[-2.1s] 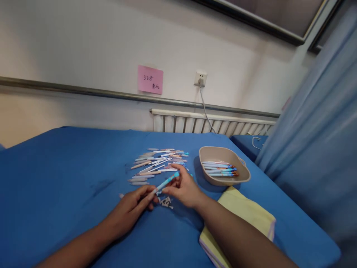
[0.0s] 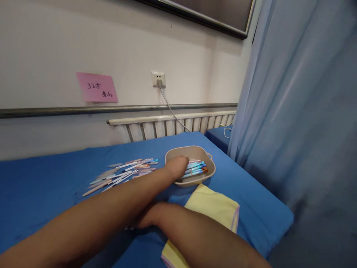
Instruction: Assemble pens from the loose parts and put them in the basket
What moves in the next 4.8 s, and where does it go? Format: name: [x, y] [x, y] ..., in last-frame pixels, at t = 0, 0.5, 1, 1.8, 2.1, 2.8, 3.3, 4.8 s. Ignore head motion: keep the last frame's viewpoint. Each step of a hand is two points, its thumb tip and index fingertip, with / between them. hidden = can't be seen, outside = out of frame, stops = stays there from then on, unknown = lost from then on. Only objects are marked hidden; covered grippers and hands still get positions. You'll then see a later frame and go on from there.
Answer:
translucent grey pen grip section: [67, 251] [67, 251] [67, 251] [84, 231] [68, 220] [81, 225] [79, 226] [68, 223]
left hand: [186, 167]/[187, 166] [114, 188]/[118, 185] [50, 249]/[65, 239] [78, 236]/[81, 242] [65, 224]/[71, 224] [79, 225]/[82, 225] [79, 227]/[82, 228] [67, 224]/[75, 218]

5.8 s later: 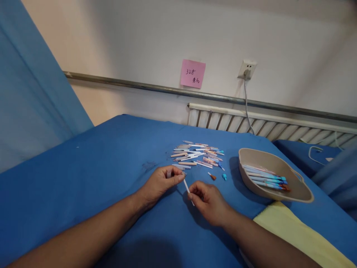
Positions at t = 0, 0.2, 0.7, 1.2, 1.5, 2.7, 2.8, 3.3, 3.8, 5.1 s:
translucent grey pen grip section: [170, 174] [170, 174] [169, 175] [173, 173] [175, 174] [178, 174] [178, 174] [178, 174] [178, 175] [182, 198]
white pen refill: [188, 191] [188, 191] [188, 189] [193, 176] [194, 177] [199, 173] [199, 173] [199, 173] [199, 175] [189, 193]
left hand: [185, 176]/[183, 178] [185, 176]/[184, 179] [184, 177]/[186, 175] [176, 168]/[183, 166] [179, 172]/[184, 167] [183, 176]/[182, 173] [182, 176]/[182, 173] [182, 177]/[182, 174] [182, 178]/[184, 176] [194, 191]/[194, 196]
right hand: [190, 196]/[189, 198] [190, 197]/[190, 198] [190, 196]/[190, 197] [196, 184]/[195, 186] [197, 182]/[196, 185] [207, 172]/[205, 176] [207, 173]/[204, 176] [207, 173]/[204, 176] [207, 174]/[205, 177] [197, 185]/[189, 174]

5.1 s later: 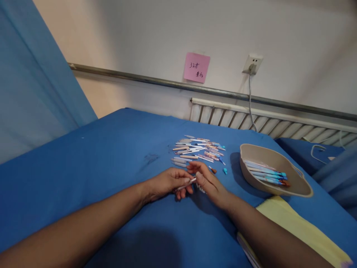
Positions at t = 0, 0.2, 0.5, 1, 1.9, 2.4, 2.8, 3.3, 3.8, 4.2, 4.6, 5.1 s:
translucent grey pen grip section: [182, 187] [182, 192] [183, 186] [181, 174] [179, 165] [177, 168] [178, 171] [177, 171] [178, 172] [180, 168] stops
white pen refill: [189, 182] [195, 182] [195, 176] [185, 161] [186, 158] [189, 164] hidden hidden hidden hidden hidden hidden
pink patterned pen barrel: hidden hidden hidden hidden [211, 156] [205, 161] [195, 169] stops
left hand: [194, 181]/[194, 186] [194, 185]/[195, 188] [192, 180]/[194, 182] [185, 166]/[187, 167] [183, 164]/[184, 164] [184, 168]/[185, 168] [187, 172]/[186, 170] [185, 172]/[184, 173] [186, 173]/[185, 174] [184, 165]/[184, 163] [184, 166]/[184, 165] [185, 173]/[185, 166]
right hand: [197, 175]/[190, 165] [209, 167]/[191, 163] [221, 156]/[205, 157] [214, 159]/[210, 156] [211, 157]/[209, 158] [210, 160]/[207, 161] [201, 170]/[198, 170] [199, 171]/[198, 173] [197, 177]/[195, 175] [198, 174]/[197, 176] [200, 172]/[198, 173] [199, 172]/[197, 173]

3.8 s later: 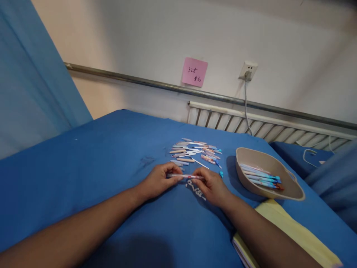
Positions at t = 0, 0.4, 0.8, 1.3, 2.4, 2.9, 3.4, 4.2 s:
translucent grey pen grip section: [175, 176] [177, 172] [176, 171] [177, 172] [174, 168] [185, 173] [245, 158] hidden
pink patterned pen barrel: [192, 176] [192, 175] [192, 174] [194, 174] [195, 169] [236, 166] [266, 163] [264, 169]
left hand: [183, 177]/[182, 177] [181, 169]/[182, 166] [181, 170]/[181, 169] [182, 177]/[182, 170] [182, 171]/[181, 170] [185, 173]/[185, 171] [185, 172]/[185, 169] [176, 164]/[176, 163]
right hand: [194, 181]/[192, 179] [195, 178]/[194, 180] [197, 176]/[195, 177] [196, 176]/[194, 177] [196, 175]/[197, 165] [193, 178]/[190, 174] [259, 162]/[258, 162] [213, 155]/[209, 154]

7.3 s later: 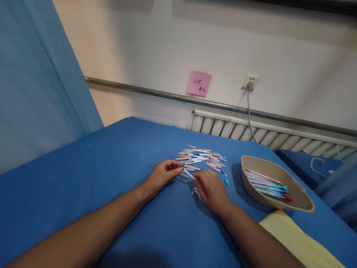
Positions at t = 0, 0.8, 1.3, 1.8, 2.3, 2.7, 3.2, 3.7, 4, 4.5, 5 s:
white pen refill: [190, 175] [195, 173] [198, 169] [200, 167] [200, 168] [200, 167] [199, 168] [197, 172] [195, 174] [193, 175] [192, 175]
translucent grey pen grip section: hidden [183, 174] [182, 175] [179, 168] [181, 170] [180, 169] [178, 167] [173, 160] [175, 161] [178, 164] [181, 169]
left hand: [183, 170]/[183, 167] [183, 178]/[185, 172] [181, 180]/[183, 177] [183, 172]/[183, 169] [184, 171]/[183, 169] [183, 172]/[182, 170] [182, 169]/[181, 167] [172, 158]/[171, 161] [174, 160]/[173, 163] [176, 161]/[175, 164] [182, 168]/[180, 168]
right hand: [198, 182]/[193, 179] [199, 179]/[195, 177] [202, 176]/[199, 173] [204, 175]/[201, 172] [204, 175]/[201, 173] [204, 175]/[202, 173] [204, 175]/[200, 173] [202, 177]/[199, 175] [200, 179]/[197, 178] stops

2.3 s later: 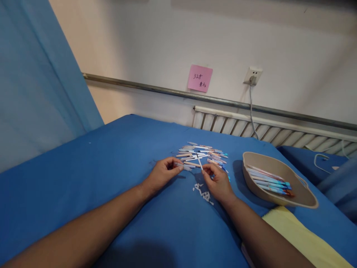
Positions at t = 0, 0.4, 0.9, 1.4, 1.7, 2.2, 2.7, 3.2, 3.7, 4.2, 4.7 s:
white pen refill: [200, 165] [201, 164] [200, 165] [198, 168] [195, 170] [194, 171] [193, 172] [192, 174] [196, 177] [201, 170] [197, 163]
translucent grey pen grip section: [181, 167] [181, 166] [178, 164] [173, 157] [175, 158] [178, 161] [181, 166] [184, 170] [184, 175] [190, 174] [187, 168]
left hand: [184, 168]/[184, 166] [184, 168]/[183, 166] [182, 166]/[181, 164] [172, 155]/[171, 158] [174, 157]/[173, 159] [176, 158]/[175, 161] [182, 165]/[180, 165] [187, 174]/[186, 171] [190, 179]/[188, 178] [191, 178]/[189, 176] [188, 172]/[187, 170]
right hand: [205, 172]/[202, 170] [205, 172]/[202, 169] [205, 172]/[201, 170] [203, 174]/[199, 172] [201, 176]/[197, 175] [200, 177]/[196, 177] [199, 176]/[195, 176] [199, 177]/[195, 176] [204, 170]/[195, 168] [219, 159]/[207, 155] [216, 167]/[213, 162]

